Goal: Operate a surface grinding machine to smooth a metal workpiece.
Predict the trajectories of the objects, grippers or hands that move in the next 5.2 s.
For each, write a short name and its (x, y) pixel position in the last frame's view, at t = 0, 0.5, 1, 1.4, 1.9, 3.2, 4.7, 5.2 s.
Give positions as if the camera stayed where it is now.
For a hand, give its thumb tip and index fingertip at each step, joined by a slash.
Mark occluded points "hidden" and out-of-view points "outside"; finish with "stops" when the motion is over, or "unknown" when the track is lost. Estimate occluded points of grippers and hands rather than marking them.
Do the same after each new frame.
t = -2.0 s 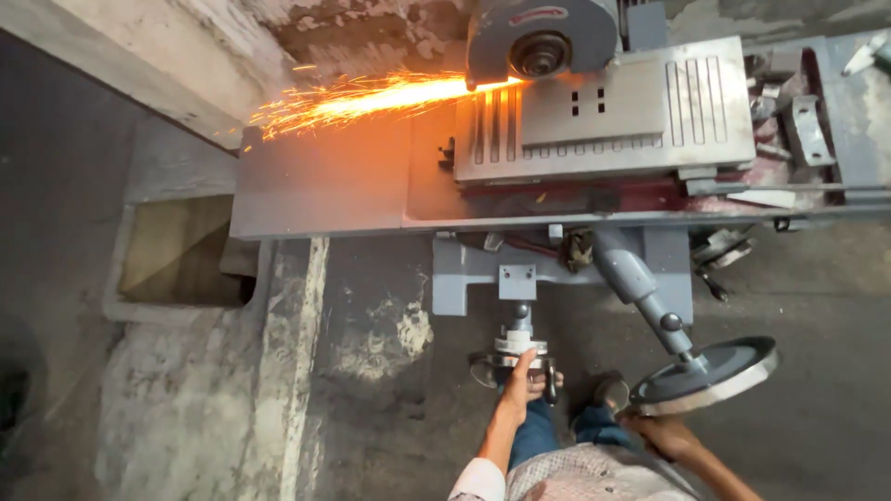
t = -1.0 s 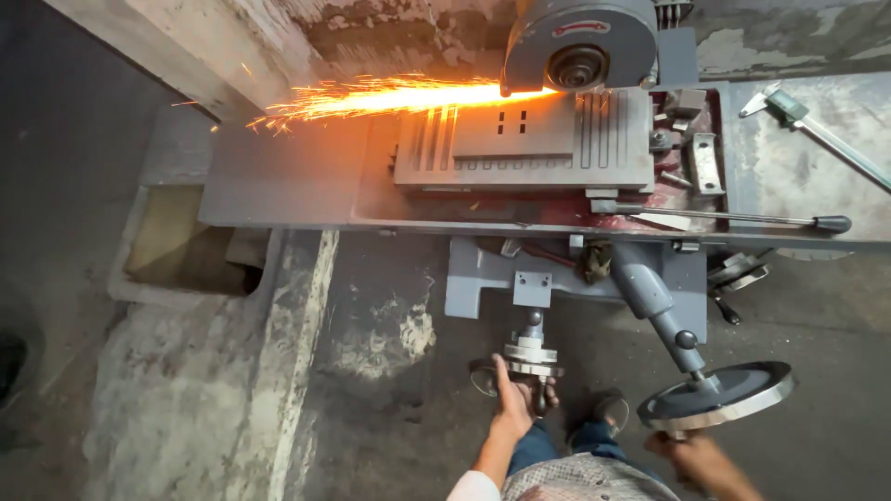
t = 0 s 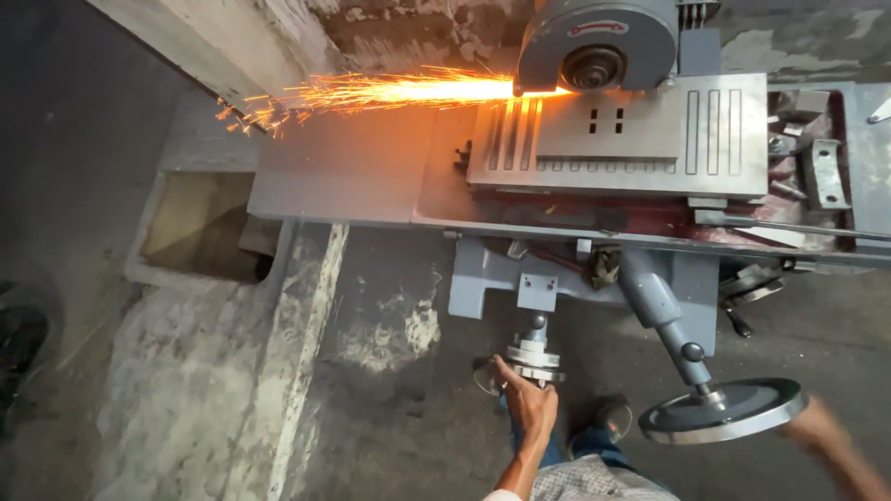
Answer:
large grey handwheel with chrome rim: (723, 411) (726, 396) (717, 392) (723, 404) (723, 408) (714, 406) (726, 407) (712, 407)
left hand: (547, 383)/(492, 357) (531, 376)/(499, 343) (531, 373)/(517, 357) (519, 367)/(501, 348) (508, 366)/(507, 356) (508, 358)/(502, 359) (567, 366)/(568, 375) (487, 358)/(514, 370)
right hand: (764, 414)/(769, 410) (781, 414)/(791, 424) (731, 387)/(726, 378) (643, 430)/(656, 447) (640, 449)/(648, 449) (706, 456)/(703, 456) (658, 447)/(664, 420) (780, 393)/(780, 377)

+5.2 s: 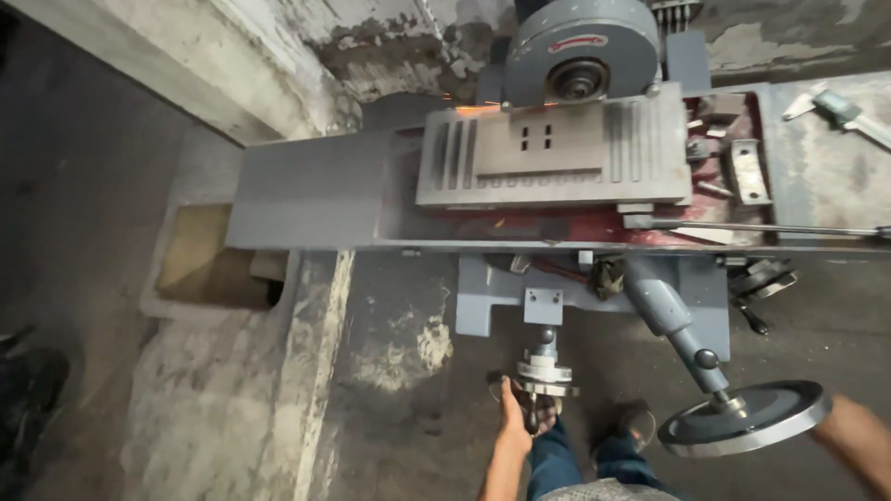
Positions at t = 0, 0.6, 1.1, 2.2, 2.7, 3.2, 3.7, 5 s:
large grey handwheel with chrome rim: (745, 417) (734, 408) (735, 420) (732, 408) (738, 411) (701, 371) (715, 413) (715, 413)
small chrome handwheel with white dial: (544, 383) (543, 375) (542, 376) (542, 380) (547, 375) (519, 348) (521, 377) (525, 379)
small dark handwheel with black crank: (767, 283) (767, 283) (767, 283) (767, 283) (767, 283) (767, 283) (764, 268) (787, 251)
left hand: (505, 375)/(533, 385) (532, 386)/(502, 364) (525, 382)/(511, 362) (580, 393)/(510, 383) (510, 359)/(529, 389) (481, 342)/(480, 361) (486, 371)/(483, 380) (492, 369)/(493, 380)
right hand: (814, 401)/(814, 384) (731, 411)/(733, 403) (809, 432)/(811, 432) (748, 419)/(757, 416) (661, 460)/(663, 444) (804, 353)/(794, 371) (756, 288)/(771, 252) (723, 291)/(775, 262)

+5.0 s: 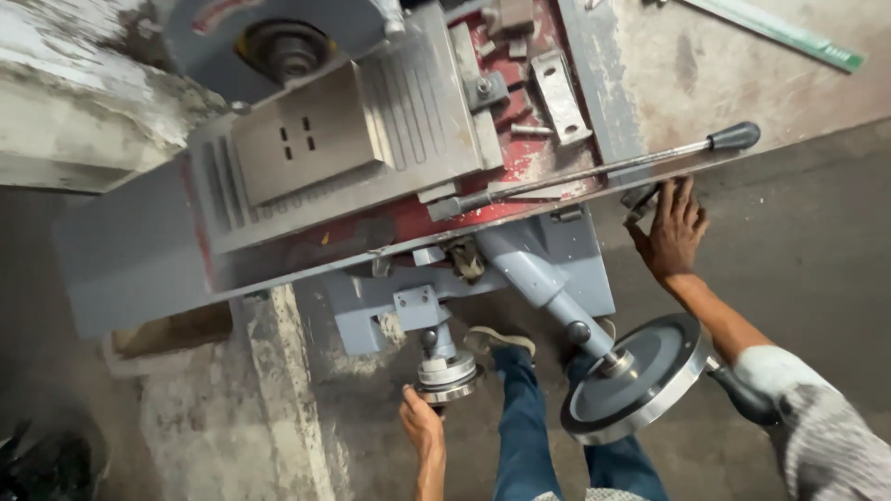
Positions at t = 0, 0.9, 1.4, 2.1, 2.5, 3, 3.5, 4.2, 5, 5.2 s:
large grey handwheel with chrome rim: (636, 379) (640, 389) (649, 373) (655, 372) (665, 367) (665, 370) hidden hidden (651, 356) (655, 359)
small chrome handwheel with white dial: (448, 381) (452, 386) (449, 379) (466, 367) (477, 364) (470, 373) (463, 380) (466, 380) (446, 385) (450, 379)
small dark handwheel with black crank: (646, 202) (557, 324) stops
left hand: (405, 389)/(418, 391) (497, 377)/(507, 405) (472, 384)/(470, 374) (448, 372)/(449, 354) (431, 373)/(448, 367) (451, 368)/(470, 368) (424, 371)/(431, 388) (437, 379)/(451, 373) (434, 393)/(424, 364) (438, 386)/(428, 358)
right hand: (627, 223)/(672, 177) (664, 369)/(668, 351) (667, 360)/(672, 342) (594, 440)/(612, 397) (688, 429)/(662, 404) (612, 422)/(623, 402) unknown

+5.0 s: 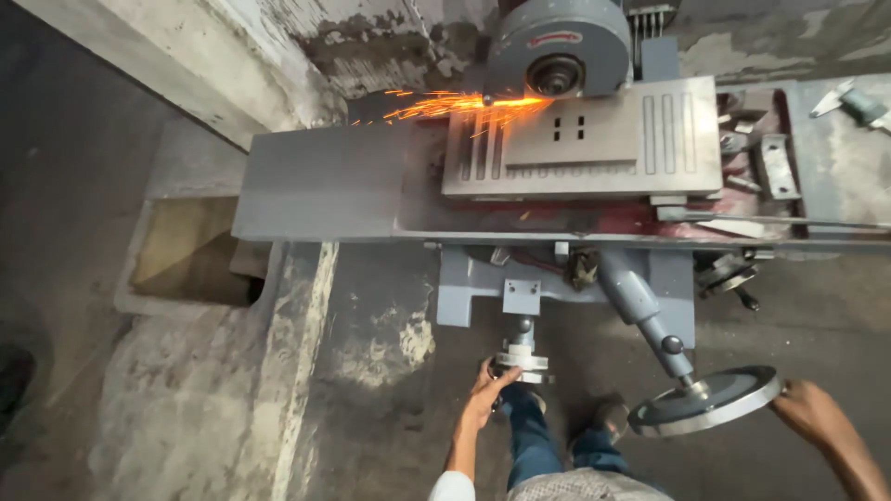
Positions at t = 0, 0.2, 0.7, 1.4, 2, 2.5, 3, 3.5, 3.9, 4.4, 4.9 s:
large grey handwheel with chrome rim: (704, 401) (712, 400) (718, 396) (715, 395) (708, 392) (703, 396) (727, 407) (721, 408) (708, 399) (713, 402) (722, 395)
left hand: (519, 369)/(500, 351) (524, 364)/(505, 347) (537, 365)/(509, 346) (491, 344)/(497, 365) (511, 357)/(515, 368) (535, 365)/(530, 380) (537, 368)/(553, 380) (552, 370)/(550, 366) (544, 368)/(543, 366) (548, 373)/(550, 370) (568, 366)/(553, 359)
right hand: (759, 400)/(759, 395) (650, 437)/(659, 425) (661, 437)/(669, 438) (658, 444)/(662, 442) (699, 438)/(679, 434) (645, 423)/(652, 428) (653, 452)/(650, 441) (646, 442)/(658, 440) (752, 420)/(754, 415) (765, 406)/(762, 403) (769, 419)/(780, 421)

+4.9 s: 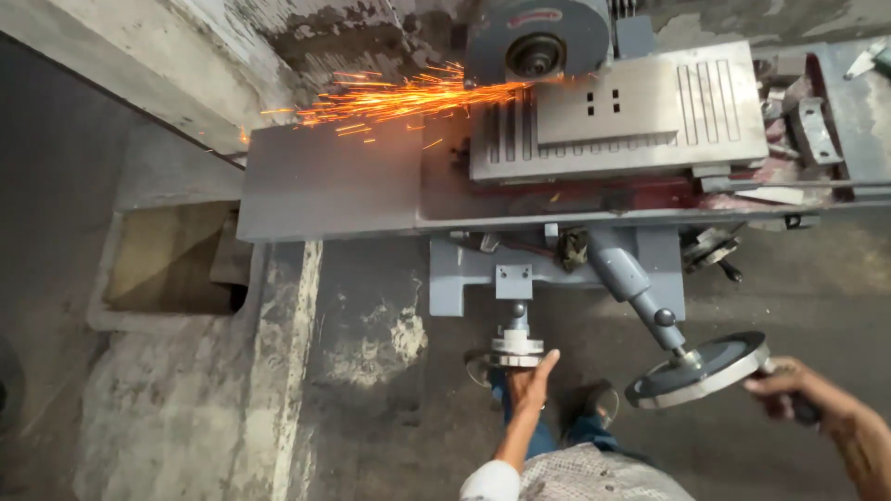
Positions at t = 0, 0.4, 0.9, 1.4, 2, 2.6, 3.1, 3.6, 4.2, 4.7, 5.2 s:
large grey handwheel with chrome rim: (697, 370) (701, 376) (705, 379) (702, 377) (701, 375) (705, 382) (703, 372) (701, 366) (704, 371) (700, 374) (712, 381)
left hand: (552, 355)/(537, 349) (550, 385)/(550, 379) (564, 366)/(560, 369) (564, 363)/(553, 364) (566, 361)/(554, 365) (553, 375)/(551, 362) (548, 367)/(530, 356) (547, 368)/(529, 354) (533, 360)/(521, 349) (477, 371)/(485, 368) (492, 348)/(518, 358)
right hand: (741, 388)/(751, 390) (644, 424)/(644, 414) (647, 425)/(649, 416) (648, 425)/(650, 425) (682, 385)/(683, 374) (652, 419)/(647, 411) (676, 414)/(678, 416) (718, 403)/(708, 402) (647, 420)/(652, 424) (754, 369)/(753, 360) (763, 382)/(759, 376)

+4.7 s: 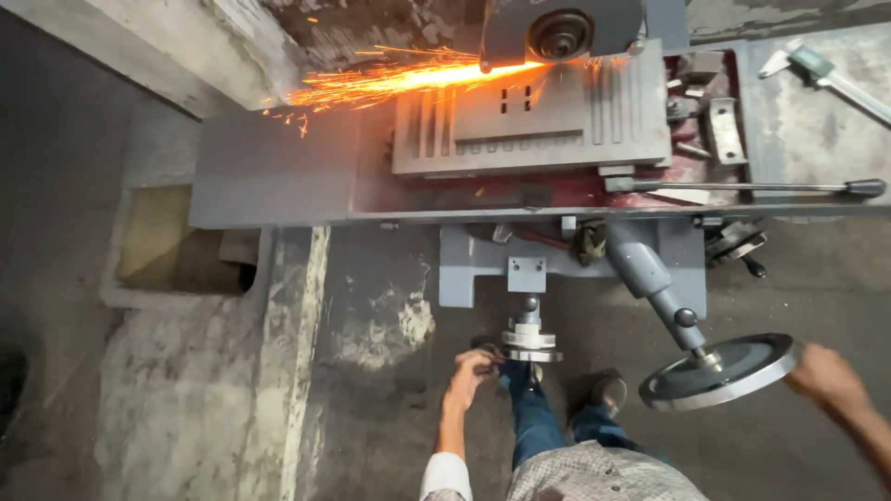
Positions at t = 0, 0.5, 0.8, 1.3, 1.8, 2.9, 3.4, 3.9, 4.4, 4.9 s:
large grey handwheel with chrome rim: (720, 370) (732, 379) (729, 381) (736, 377) (727, 373) (718, 366) (721, 369) (717, 362) (733, 365) (738, 369)
small chrome handwheel with white dial: (529, 351) (535, 352) (534, 353) (538, 347) (535, 345) (529, 341) (533, 342) (525, 336) (528, 335) (540, 336)
left hand: (488, 356)/(496, 354) (504, 333)/(531, 344) (502, 335)/(533, 346) (503, 328)/(507, 342) (500, 339)/(510, 340) (518, 346)/(511, 326) (520, 344)/(516, 328) (537, 346)/(494, 323) (542, 344)/(488, 324) (497, 327)/(501, 343)
right hand: (779, 369)/(779, 359) (788, 383)/(783, 376) (678, 420)/(668, 415) (678, 422)/(680, 422) (711, 416)/(708, 408) (745, 359)/(748, 355) (754, 368)/(759, 364) (764, 381)/(771, 391) (738, 365)/(739, 362) (694, 386)/(692, 389)

